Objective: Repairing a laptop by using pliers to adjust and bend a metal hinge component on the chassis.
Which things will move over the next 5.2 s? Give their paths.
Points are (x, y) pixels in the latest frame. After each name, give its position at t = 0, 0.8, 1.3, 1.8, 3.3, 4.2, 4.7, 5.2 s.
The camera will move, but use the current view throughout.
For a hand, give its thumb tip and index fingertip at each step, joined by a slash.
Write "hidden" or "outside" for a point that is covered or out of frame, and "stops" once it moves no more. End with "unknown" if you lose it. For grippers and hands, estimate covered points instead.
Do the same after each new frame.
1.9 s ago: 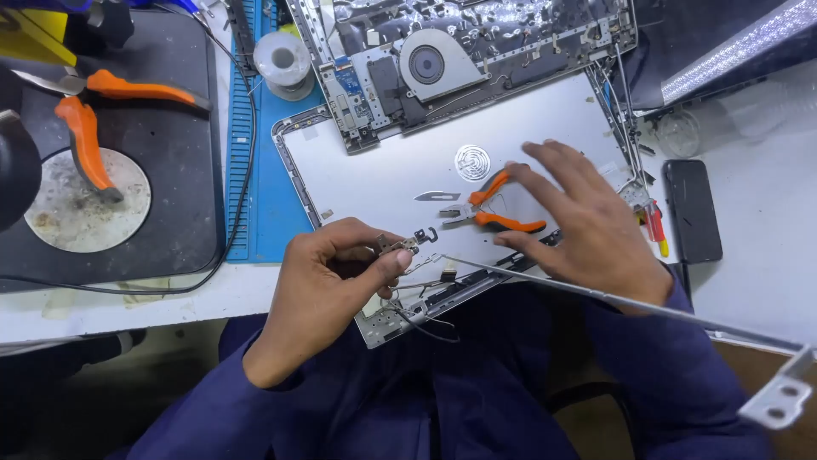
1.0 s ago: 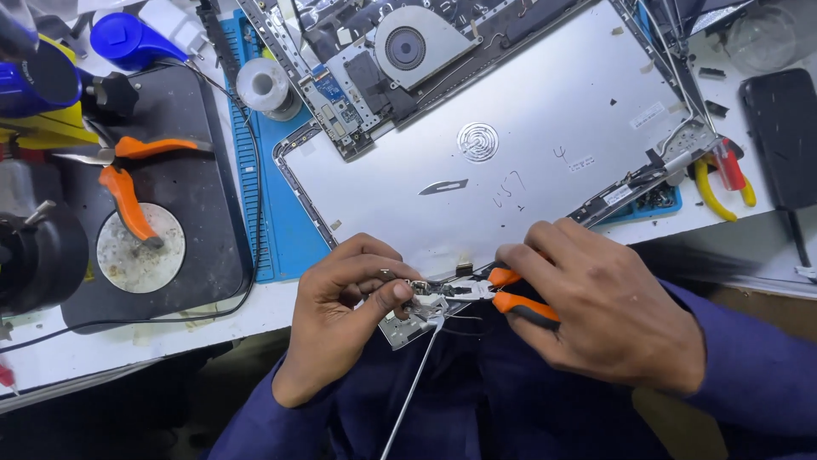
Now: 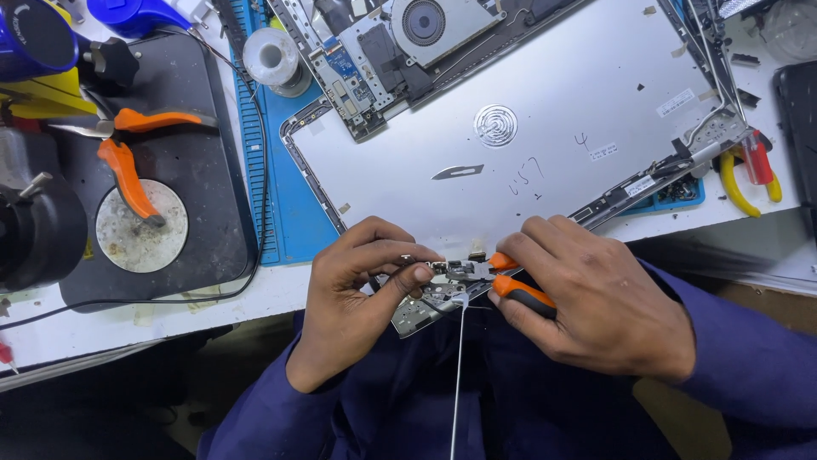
metal laptop hinge with long thin arm: (451, 281) (462, 294) (455, 295) (450, 296) (431, 291) (435, 295) (440, 300) (452, 304)
orange-handled combination pliers: (495, 275) (505, 281) (499, 281) (494, 279) (485, 290) (469, 306) (470, 307) (481, 308)
left hand: (431, 267)/(441, 259) (433, 282)/(447, 269) (436, 280)/(443, 279) (430, 273)/(439, 284) (402, 270)/(433, 272) (405, 283)/(408, 273) (408, 287)/(411, 277) (421, 301)/(415, 288)
right hand: (494, 295)/(506, 269) (514, 285)/(515, 276) (514, 292)/(512, 277) (513, 290)/(506, 270) (465, 339)/(480, 295) (451, 358)/(466, 315) (455, 352)/(468, 321) (477, 337)/(477, 326)

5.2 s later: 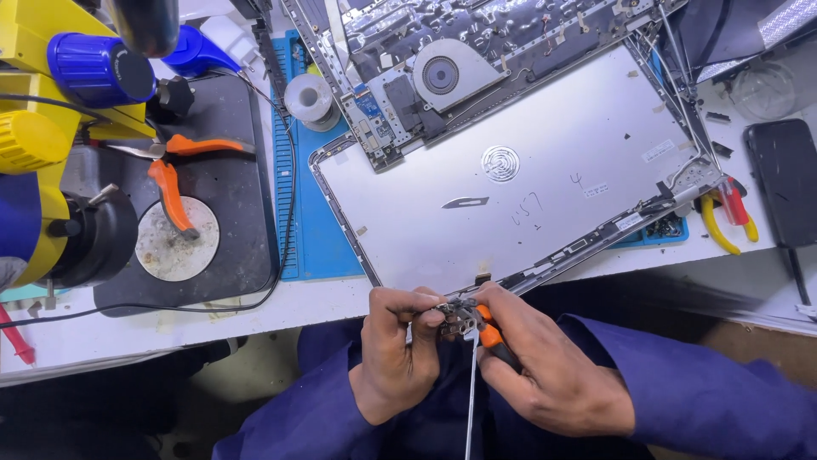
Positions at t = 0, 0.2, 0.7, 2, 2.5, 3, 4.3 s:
orange-handled combination pliers: (485, 325) (484, 325) (487, 327) (500, 308) stops
left hand: (431, 314)/(425, 303) (430, 311)/(424, 303) (419, 326)/(443, 309) (447, 304)/(465, 289) (450, 304)/(471, 292) (453, 307)/(476, 296) (452, 314)/(479, 304)
right hand: (481, 352)/(482, 341) (475, 347)/(489, 342) (480, 337)/(492, 338) (499, 330)/(501, 303) (504, 330)/(498, 297) (502, 324)/(499, 296) (494, 323)/(501, 301)

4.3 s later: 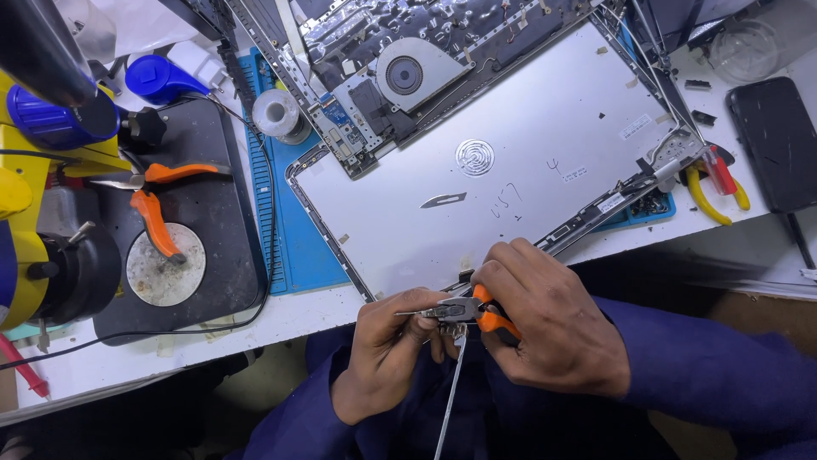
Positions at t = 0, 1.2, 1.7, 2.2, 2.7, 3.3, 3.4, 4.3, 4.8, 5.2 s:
left hand: (428, 317)/(458, 303) (429, 314)/(457, 302) (420, 315)/(456, 302) (421, 320)/(457, 309) (418, 315)/(452, 310) (420, 314)/(457, 319) (419, 315)/(455, 315) (431, 317)/(443, 348) (451, 327)/(445, 295) (443, 333)/(427, 317)
right hand: (478, 320)/(482, 297) (478, 320)/(482, 295) (490, 318)/(490, 302) (492, 324)/(494, 307) (494, 323)/(491, 304) (490, 325)/(492, 306) (489, 324)/(491, 308) (493, 323)/(490, 303) (499, 325)/(490, 305) (500, 326)/(491, 303)

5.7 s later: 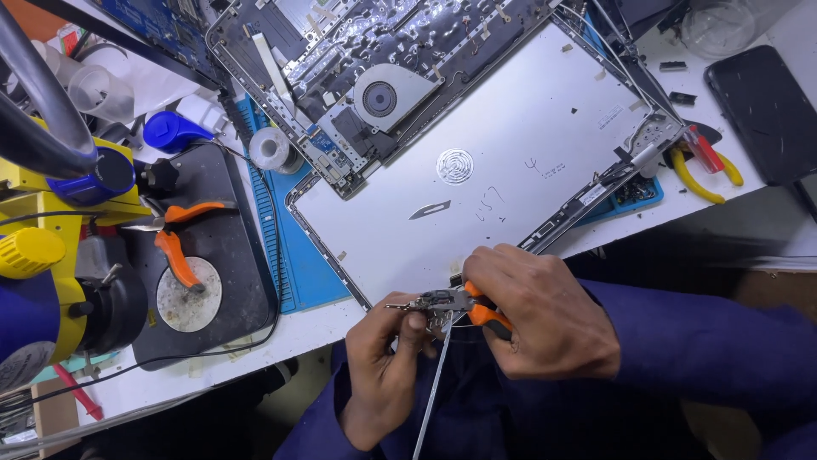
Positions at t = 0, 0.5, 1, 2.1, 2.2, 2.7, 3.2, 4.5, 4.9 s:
metal laptop hinge with long thin arm: (435, 309) (430, 317) (435, 327) (435, 333) (435, 333) (432, 329) (411, 307) (408, 298) (411, 299)
orange-handled combination pliers: (476, 302) (472, 309) (474, 314) (472, 318) (472, 318) (475, 312) (468, 299) stops
left hand: (415, 314)/(440, 312) (416, 316)/(450, 316) (414, 320)/(448, 327) (405, 330)/(431, 308) (406, 328)/(432, 309) (405, 325)/(433, 310) (392, 306)/(432, 327) (404, 305)/(432, 320) (408, 304)/(430, 328)
right hand: (490, 320)/(480, 301) (488, 325)/(479, 307) (483, 325)/(477, 309) (484, 344)/(478, 323) (484, 346)/(475, 321) (465, 340)/(445, 296) (470, 326)/(455, 277) (465, 318)/(444, 271) (464, 318)/(445, 269)

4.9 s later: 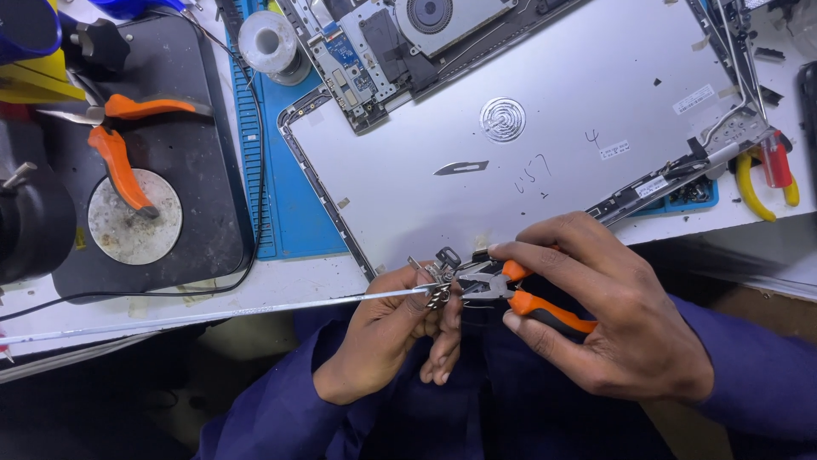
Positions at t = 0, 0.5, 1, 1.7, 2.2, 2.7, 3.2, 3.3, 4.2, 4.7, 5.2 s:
metal laptop hinge with long thin arm: (438, 279) (440, 280) (454, 275) (445, 290) (458, 300) (464, 300) (463, 294) (459, 295) (466, 290) (455, 282) (455, 280)
orange-handled combination pliers: (514, 287) (515, 285) (520, 290) (509, 282) (520, 287) (525, 288) (522, 285) (521, 283) (523, 279) (503, 267) (508, 267)
left hand: (436, 286)/(454, 316) (436, 285)/(455, 315) (392, 289)/(392, 280) (387, 252)/(389, 254) (392, 256)/(392, 263) (418, 272)/(417, 276) (424, 273)/(420, 270) (425, 274)/(420, 270) (424, 267)/(421, 265) (427, 231)/(418, 233) (429, 234)/(419, 240)
right hand: (509, 315)/(496, 253) (509, 312)/(495, 249) (483, 270)/(480, 263) (498, 261)/(493, 252) (469, 249)/(465, 252) (451, 261)/(450, 245) (442, 269)/(442, 238) (445, 265)/(437, 236) (501, 245)/(493, 254) (496, 216)/(491, 242) (498, 222)/(491, 253)

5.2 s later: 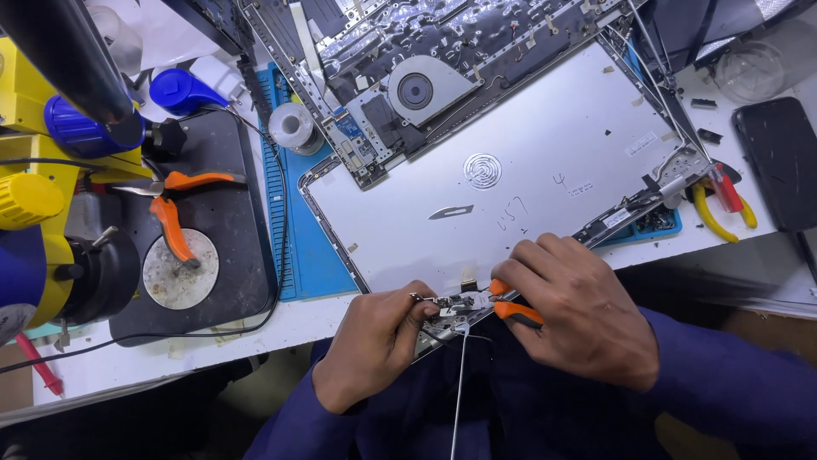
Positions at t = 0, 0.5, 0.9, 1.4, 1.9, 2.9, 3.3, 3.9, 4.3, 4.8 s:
metal laptop hinge with long thin arm: (451, 313) (453, 314) (453, 314) (453, 315) (459, 315) (435, 317) (429, 329) (437, 329) (441, 325) (446, 322)
orange-handled combination pliers: (498, 299) (500, 299) (501, 300) (502, 301) (506, 299) (499, 306) (493, 318) (495, 317) (494, 313) (496, 309)
left hand: (424, 272)/(416, 277) (433, 281)/(427, 281) (433, 285)/(427, 280) (434, 288)/(426, 288) (441, 288)/(430, 276) (438, 289)/(426, 292) (448, 293)/(435, 295) stops
right hand: (486, 258)/(481, 286) (428, 279)/(426, 264) (422, 282)/(409, 271) (444, 279)/(450, 258) (426, 288)/(418, 270) (448, 280)/(452, 261) (429, 291)/(425, 272) (436, 288)/(436, 268) (438, 296)/(435, 279) (429, 290)/(425, 276)

